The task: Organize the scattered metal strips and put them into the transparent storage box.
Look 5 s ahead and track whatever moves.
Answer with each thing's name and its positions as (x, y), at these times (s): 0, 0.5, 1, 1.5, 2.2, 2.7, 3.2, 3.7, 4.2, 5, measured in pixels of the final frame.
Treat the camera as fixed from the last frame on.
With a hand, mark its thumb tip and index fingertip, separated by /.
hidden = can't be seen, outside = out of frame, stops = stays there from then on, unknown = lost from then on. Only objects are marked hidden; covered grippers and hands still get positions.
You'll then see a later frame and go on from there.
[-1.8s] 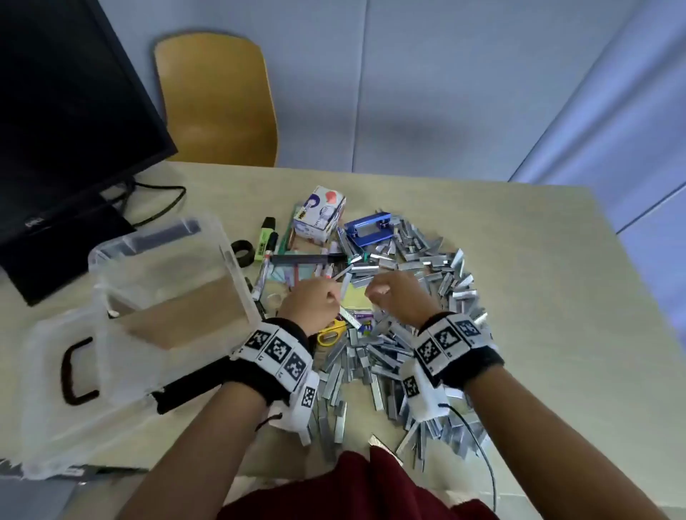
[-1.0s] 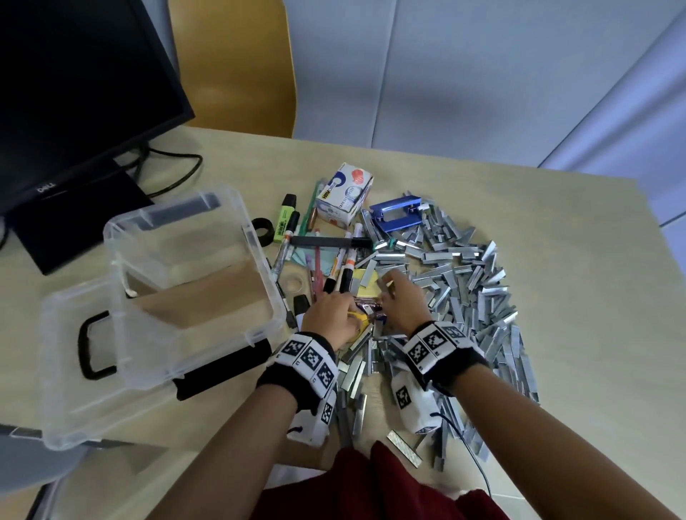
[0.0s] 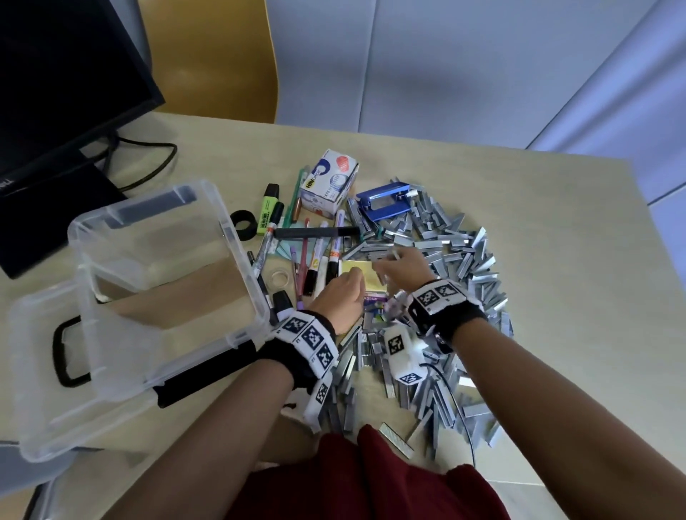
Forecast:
small bunch of metal staple strips: (394, 254) (412, 272) (405, 291) (399, 289) (381, 273) (232, 231) (213, 281) hidden hidden hidden
silver metal staple strip: hidden hidden hidden hidden (340, 261) (192, 230) (209, 299) hidden hidden hidden
left hand: (354, 290)/(360, 291) (373, 312)/(367, 302) (362, 316)/(368, 309) (358, 289)/(368, 284) (316, 231)/(336, 230) (165, 203)/(177, 204) (193, 300)/(205, 299) (212, 275)/(229, 275) (347, 314)/(353, 320) (354, 331)/(345, 333)
right hand: (372, 267)/(379, 275) (409, 265)/(409, 267) (399, 272)/(403, 282) (400, 293)/(392, 290) (364, 256)/(363, 258) (204, 235)/(204, 245) (214, 289)/(203, 280) (245, 264)/(236, 262) (390, 301)/(383, 299) (376, 325)/(369, 319)

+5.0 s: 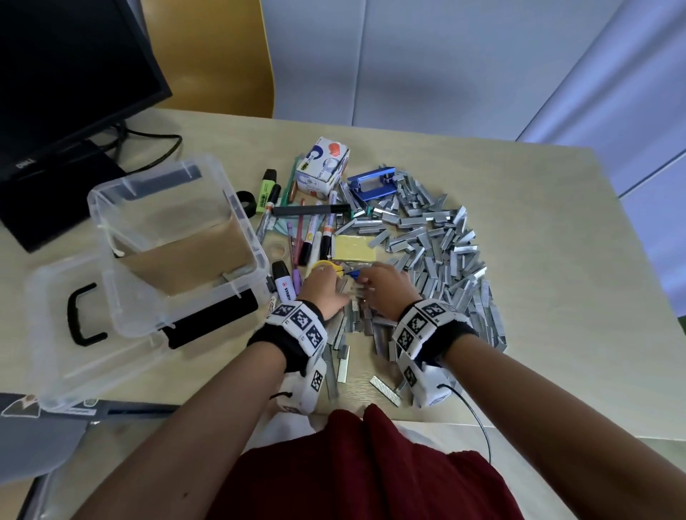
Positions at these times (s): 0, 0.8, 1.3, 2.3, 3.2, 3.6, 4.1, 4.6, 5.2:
small bunch of metal staple strips: hidden hidden hidden hidden (323, 282) (303, 269) (280, 229) (204, 257) hidden
small bunch of metal staple strips: hidden hidden hidden hidden hidden (338, 335) (333, 255) (235, 226) (200, 240)
left hand: (345, 295)/(337, 295) (327, 305)/(324, 288) (316, 303)/(322, 281) (329, 279)/(316, 293) (321, 281)/(317, 281) (314, 271)/(318, 281) (282, 207)/(301, 211) (200, 257)/(198, 260) (172, 272)/(187, 259)
right hand: (366, 289)/(360, 285) (343, 300)/(354, 297) (342, 306)/(347, 302) (353, 281)/(364, 284) (349, 305)/(359, 306) (340, 324)/(330, 321) (336, 244)/(331, 243) (232, 209)/(222, 211) (199, 247)/(196, 247)

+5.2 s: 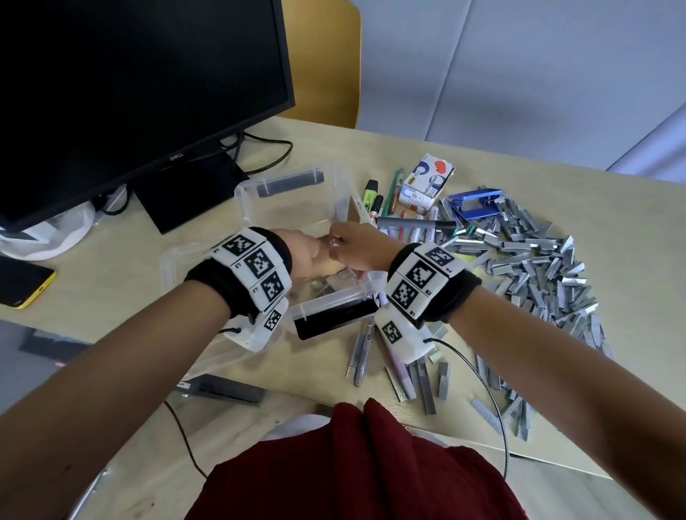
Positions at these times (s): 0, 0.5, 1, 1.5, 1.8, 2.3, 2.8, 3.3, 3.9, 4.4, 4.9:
small bunch of metal staple strips: hidden hidden hidden hidden hidden (429, 300) (434, 318) (418, 314) (426, 317) (413, 311) (411, 313)
left hand: (305, 268)/(312, 257) (364, 243)/(360, 244) (441, 308)/(435, 304) (438, 320)/(432, 305) (440, 322)/(434, 315) (432, 285)/(444, 284) (445, 289)/(457, 304) (422, 280)/(428, 307) (421, 285)/(441, 302) (409, 285)/(429, 306) (411, 289)/(424, 307)
right hand: (334, 248)/(326, 247) (395, 227)/(382, 227) (473, 308)/(459, 305) (463, 325)/(451, 309) (462, 330)/(456, 313) (457, 328)/(453, 311) (441, 301)/(436, 291) (455, 312)/(444, 311) (437, 305)/(424, 300) (448, 322)/(443, 319) (447, 294)/(438, 292)

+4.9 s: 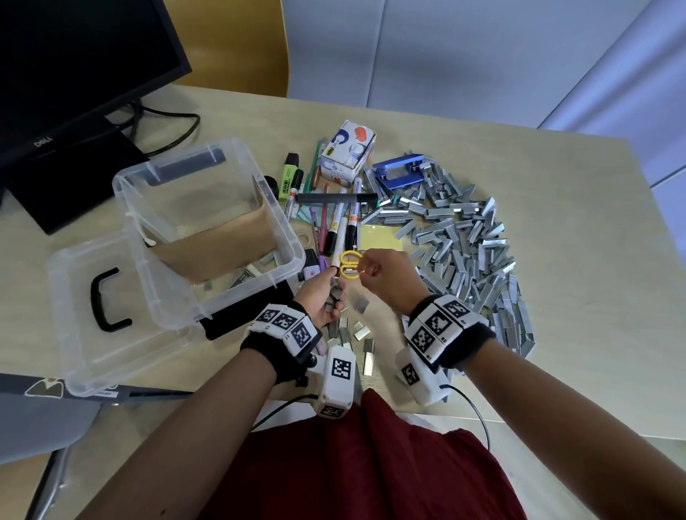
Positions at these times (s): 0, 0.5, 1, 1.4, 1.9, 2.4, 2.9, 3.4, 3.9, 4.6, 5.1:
small bunch of metal staple strips: (333, 294) (333, 298) (343, 278) hidden hidden hidden hidden hidden hidden (357, 273) (222, 213)
small bunch of metal staple strips: hidden hidden hidden hidden hidden hidden hidden hidden (407, 305) (406, 255) (251, 191)
left hand: (333, 268)/(344, 287) (349, 263)/(343, 285) (363, 275)/(349, 290) (358, 251)/(345, 279) (343, 267)/(338, 287) (363, 293)/(336, 310) (341, 290)/(329, 287) (334, 303)/(330, 298) (335, 305)/(334, 297) (366, 262)/(361, 275) (232, 209)/(222, 225)
right hand: (366, 270)/(358, 269) (382, 290)/(372, 283) (383, 268)/(377, 259) (380, 262)/(382, 270) (365, 274)/(373, 284) (360, 298)/(364, 295) (368, 272)/(377, 279) (386, 263)/(404, 274) (406, 317)/(405, 308) (394, 235)/(398, 248) (256, 200)/(264, 195)

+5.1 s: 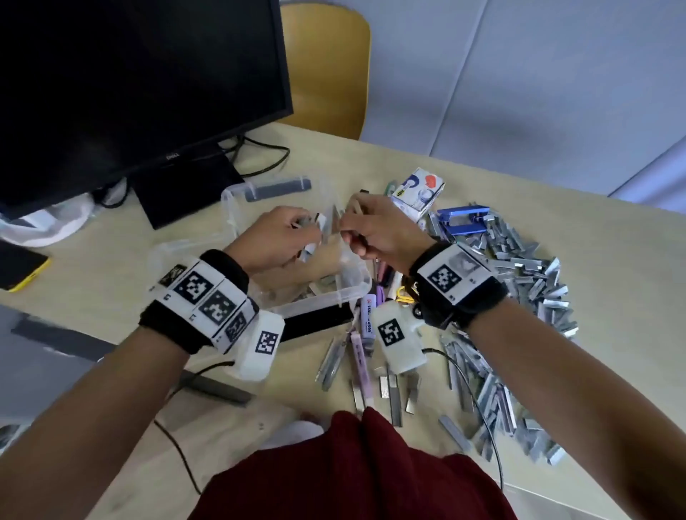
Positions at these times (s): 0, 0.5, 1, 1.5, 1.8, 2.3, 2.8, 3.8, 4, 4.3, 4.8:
small bunch of metal staple strips: hidden hidden hidden hidden hidden hidden (503, 320) (512, 317) (532, 316) (530, 318) hidden
small bunch of metal staple strips: hidden hidden hidden hidden hidden hidden (462, 284) (463, 300) (463, 304) (464, 309) hidden
left hand: (319, 230)/(310, 242) (292, 282)/(282, 279) (319, 248)/(319, 259) (450, 305)/(446, 314) (463, 310)/(469, 311) (460, 316)/(458, 317) (461, 292)/(475, 284) (463, 316)/(447, 301) (464, 313)/(451, 306) (470, 291)/(476, 301) (483, 277)/(474, 294)
right hand: (341, 225)/(351, 223) (323, 265)/(312, 257) (372, 238)/(358, 239) (493, 301)/(487, 304) (487, 324)/(487, 324) (489, 319)/(487, 320) (502, 308)/(521, 313) (505, 302)/(506, 310) (525, 302)/(520, 299) (531, 312)/(526, 299) (511, 296)/(516, 310)

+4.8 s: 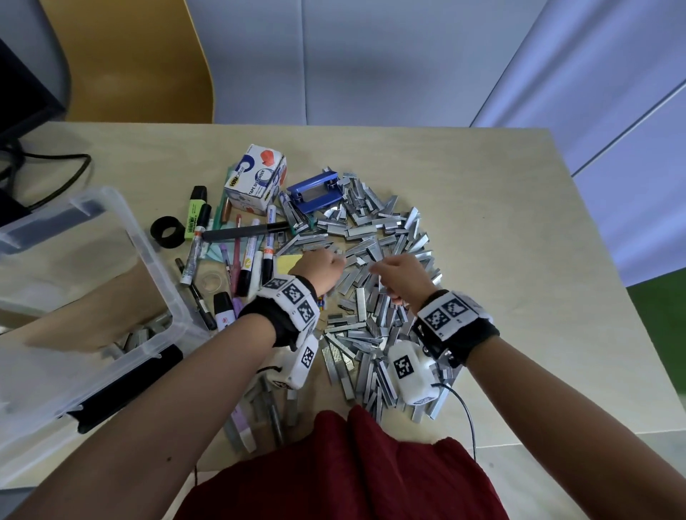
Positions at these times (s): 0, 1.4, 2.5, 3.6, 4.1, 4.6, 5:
small bunch of metal staple strips: hidden (243, 245) (130, 333) hidden hidden hidden hidden
left hand: (341, 254)/(332, 277) (253, 214)/(246, 238) (104, 336)/(111, 325) (327, 344)/(313, 335) (346, 328)/(341, 294) (329, 318)/(336, 299) (333, 309)/(335, 300)
right hand: (369, 267)/(375, 281) (317, 243)/(315, 246) (143, 299)/(130, 288) (339, 316)/(338, 308) (367, 286)/(353, 286) (347, 317)/(342, 309) (351, 312)/(352, 309)

